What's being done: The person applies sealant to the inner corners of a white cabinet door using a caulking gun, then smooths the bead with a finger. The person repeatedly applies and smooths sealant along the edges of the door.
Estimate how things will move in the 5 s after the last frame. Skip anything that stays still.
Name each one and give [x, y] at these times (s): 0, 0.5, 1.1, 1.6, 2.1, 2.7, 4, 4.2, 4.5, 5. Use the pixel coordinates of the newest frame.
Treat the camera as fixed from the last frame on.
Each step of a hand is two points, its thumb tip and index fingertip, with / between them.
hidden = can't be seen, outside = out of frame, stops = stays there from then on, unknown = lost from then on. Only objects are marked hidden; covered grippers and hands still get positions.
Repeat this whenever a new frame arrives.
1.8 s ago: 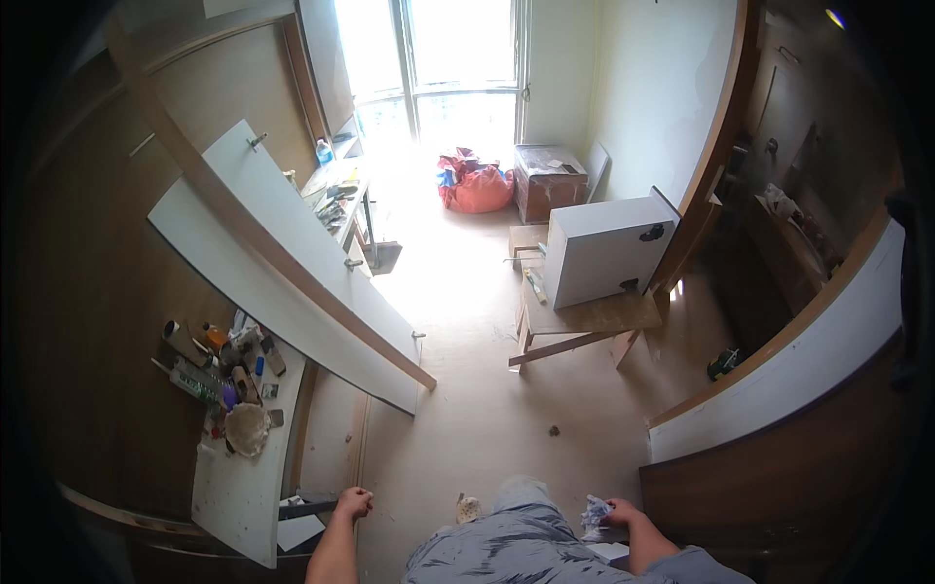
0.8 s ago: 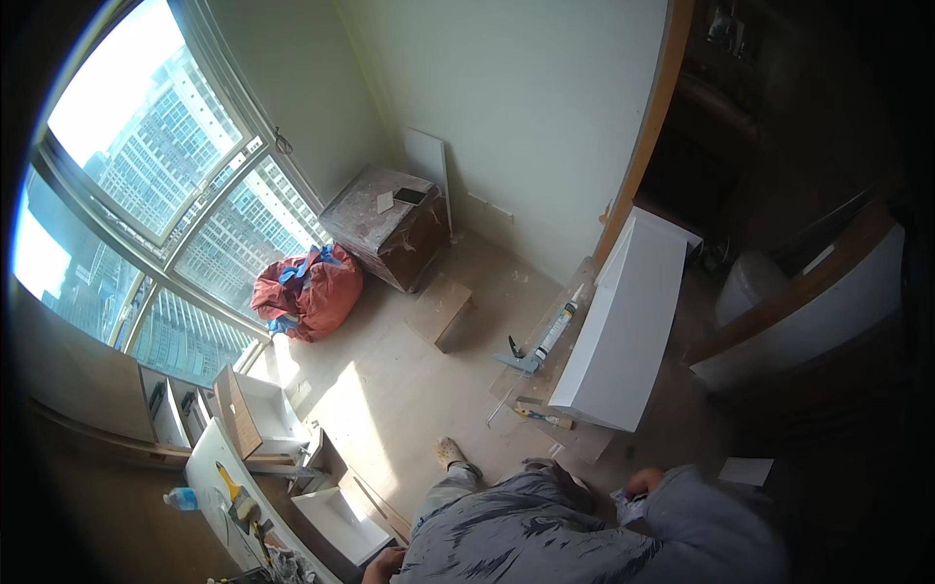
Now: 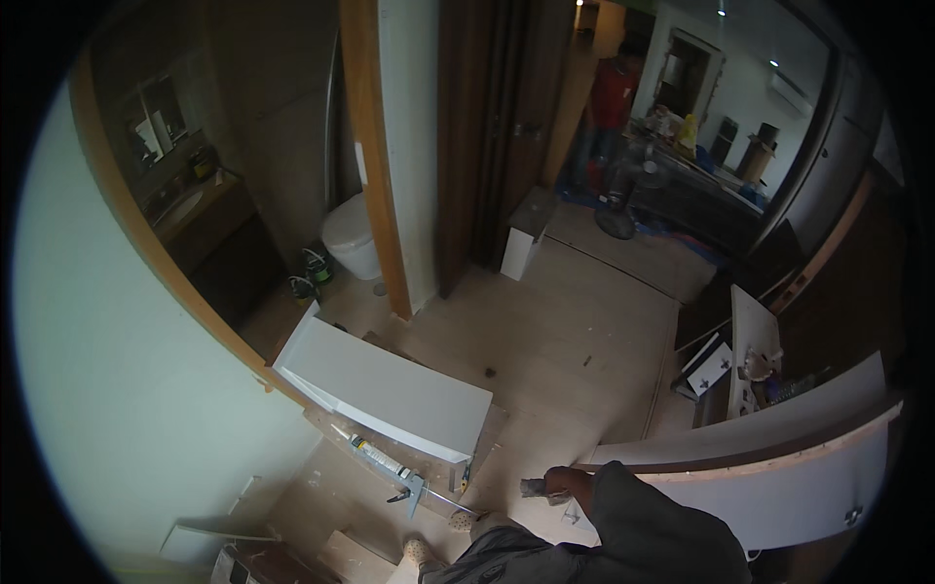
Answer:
crumpled white-grey rag: [541, 488] [535, 573] outside [482, 559] [494, 522] [499, 518] [437, 508] [435, 526] [467, 536] [494, 477]
left hand: outside [352, 549]/[351, 553] [351, 536]/[354, 533] [347, 545]/[345, 548] [376, 543]/[372, 543] [377, 525]/[377, 523] [378, 519]/[382, 517] [376, 499]/[380, 495] [376, 487]/[379, 482] [371, 511]/[376, 506]
right hand: [553, 498]/[549, 494] outside/[540, 577] outside [481, 562]/[495, 556] [498, 520]/[500, 514] [499, 512]/[503, 513] [458, 500]/[462, 492] [459, 520]/[463, 512] [483, 530]/[502, 518] [508, 470]/[528, 460]

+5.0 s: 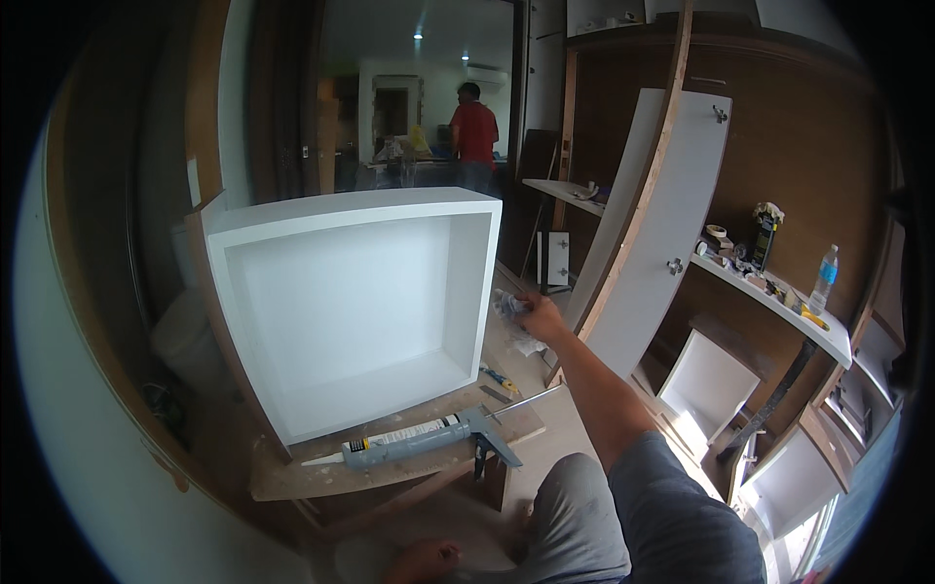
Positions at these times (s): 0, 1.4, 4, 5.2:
crumpled white-grey rag: [516, 318] [490, 350] stops
grey caulking gun with white sealant tube: [415, 437] [415, 437] [415, 437] [453, 493]
yellow and blue utility knife: [498, 380] [491, 378] [512, 316] hidden
right hand: [516, 318]/[518, 298] [504, 391]/[502, 378] [531, 399]/[526, 399] [552, 530]/[537, 530]

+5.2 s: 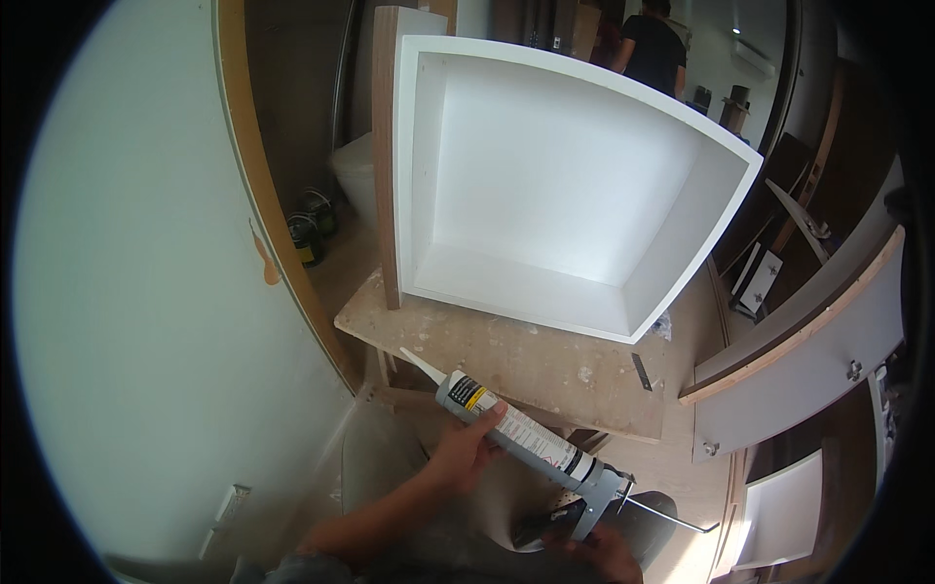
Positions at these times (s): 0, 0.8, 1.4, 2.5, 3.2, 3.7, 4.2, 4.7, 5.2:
grey caulking gun with white sealant tube: [526, 439] [548, 386] [553, 389] [534, 372] [537, 370] [549, 392] [561, 451] [530, 442] [487, 420]
left hand: [496, 403]/[503, 406] [488, 304]/[501, 260] [525, 324]/[523, 284] [521, 303]/[503, 275] [536, 309]/[515, 281] [585, 359]/[567, 325] [606, 441]/[593, 409] [576, 432]/[565, 405] [530, 396]/[518, 381]
right hand: [569, 544]/[559, 530] [556, 480]/[541, 487] [560, 482]/[546, 491] [537, 453]/[534, 474] [541, 457]/[536, 480] [532, 496]/[527, 497] [607, 373]/[631, 319] [554, 351]/[558, 329] [495, 316]/[493, 298]

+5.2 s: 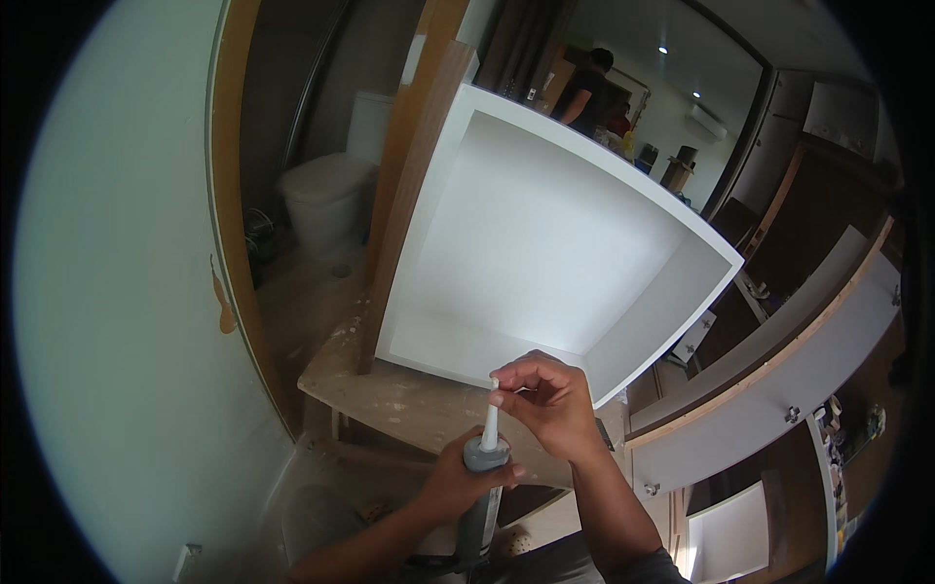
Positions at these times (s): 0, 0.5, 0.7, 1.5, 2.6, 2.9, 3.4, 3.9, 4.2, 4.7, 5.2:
grey caulking gun with white sealant tube: [481, 493] [417, 463] [396, 450] stops
left hand: [522, 469]/[505, 454] [445, 432]/[420, 409] [413, 413]/[378, 373] [412, 411]/[365, 367] [415, 410]/[364, 365] [414, 412]/[364, 367] [411, 413]/[362, 367] [414, 410]/[362, 367] [413, 411]/[362, 366] stops
right hand: [493, 397]/[494, 382] [465, 347]/[457, 326] [443, 332]/[430, 307] [423, 330]/[422, 318] [446, 329]/[416, 307] [442, 327]/[415, 305] [445, 327]/[415, 306] [473, 336]/[438, 313] [449, 327]/[412, 304] [448, 326]/[415, 307] [495, 340]/[455, 320]

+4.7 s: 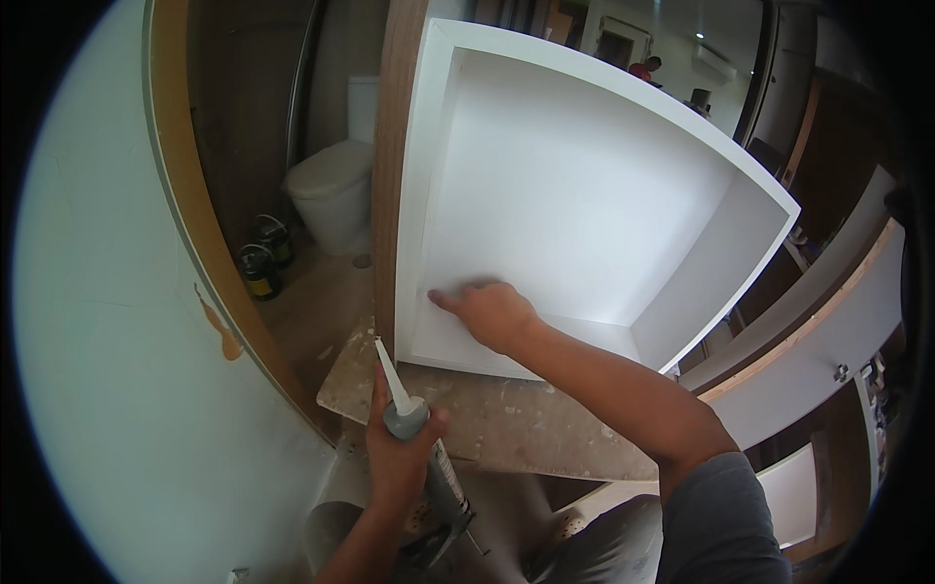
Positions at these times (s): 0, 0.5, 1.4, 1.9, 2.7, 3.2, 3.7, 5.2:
grey caulking gun with white sealant tube: [431, 464] [433, 466] [421, 470] [430, 472] [533, 564] [578, 535] [556, 458] [533, 482]
left hand: [442, 419]/[383, 371] [437, 418]/[382, 369] [401, 403]/[361, 374] [407, 416]/[364, 373] outside/[378, 481] [405, 511]/[452, 429] [514, 430]/[481, 363] [546, 471]/[480, 432]
right hand: [476, 312]/[438, 295] [530, 321]/[483, 304] [667, 369]/[665, 353] [656, 366]/[662, 361] outside/[497, 575] [639, 583]/[588, 552] [596, 558]/[577, 565] [569, 558]/[560, 579]

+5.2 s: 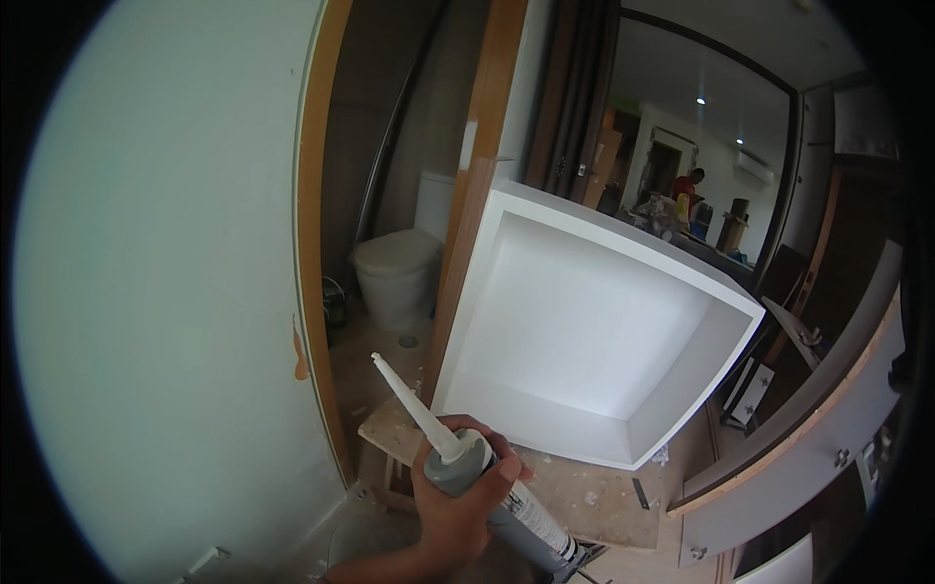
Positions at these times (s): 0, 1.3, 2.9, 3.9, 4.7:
grey caulking gun with white sealant tube: [514, 504] [507, 546] [438, 487] [437, 492] [433, 492]
left hand: [516, 461]/[482, 434] [536, 534]/[536, 502] [445, 443]/[427, 418] stops
right hand: outside [512, 461]/[512, 437] [536, 397]/[528, 394] [490, 382]/[493, 393] [549, 397]/[538, 400]

